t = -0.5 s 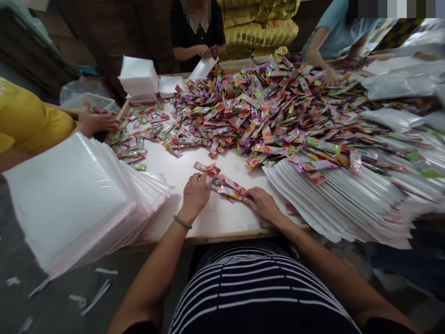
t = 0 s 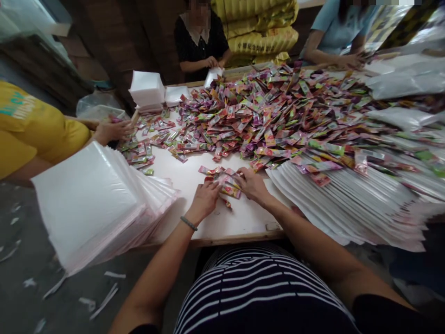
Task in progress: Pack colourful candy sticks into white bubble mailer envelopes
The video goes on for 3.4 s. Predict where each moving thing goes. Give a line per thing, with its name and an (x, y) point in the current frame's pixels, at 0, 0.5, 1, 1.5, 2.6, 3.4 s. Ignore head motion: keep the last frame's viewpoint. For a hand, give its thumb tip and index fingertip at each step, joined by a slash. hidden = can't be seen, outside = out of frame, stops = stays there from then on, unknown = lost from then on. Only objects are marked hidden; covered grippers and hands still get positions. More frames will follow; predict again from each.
bunch of colourful candy sticks: (229, 187) (228, 211) (233, 220) (223, 221) stops
few red and pink candy sticks: (210, 173) (210, 173) (210, 173) (210, 175) (217, 180) (217, 182)
left hand: (214, 195)/(221, 191) (222, 218)/(224, 203) (229, 226)/(230, 213) (210, 188)/(210, 174) (216, 192)/(221, 187) (217, 194)/(219, 187)
right hand: (238, 179)/(237, 176) (233, 192)/(232, 189) (246, 188)/(241, 186) (226, 191)/(224, 193) (209, 166)/(205, 167) (208, 175)/(205, 175)

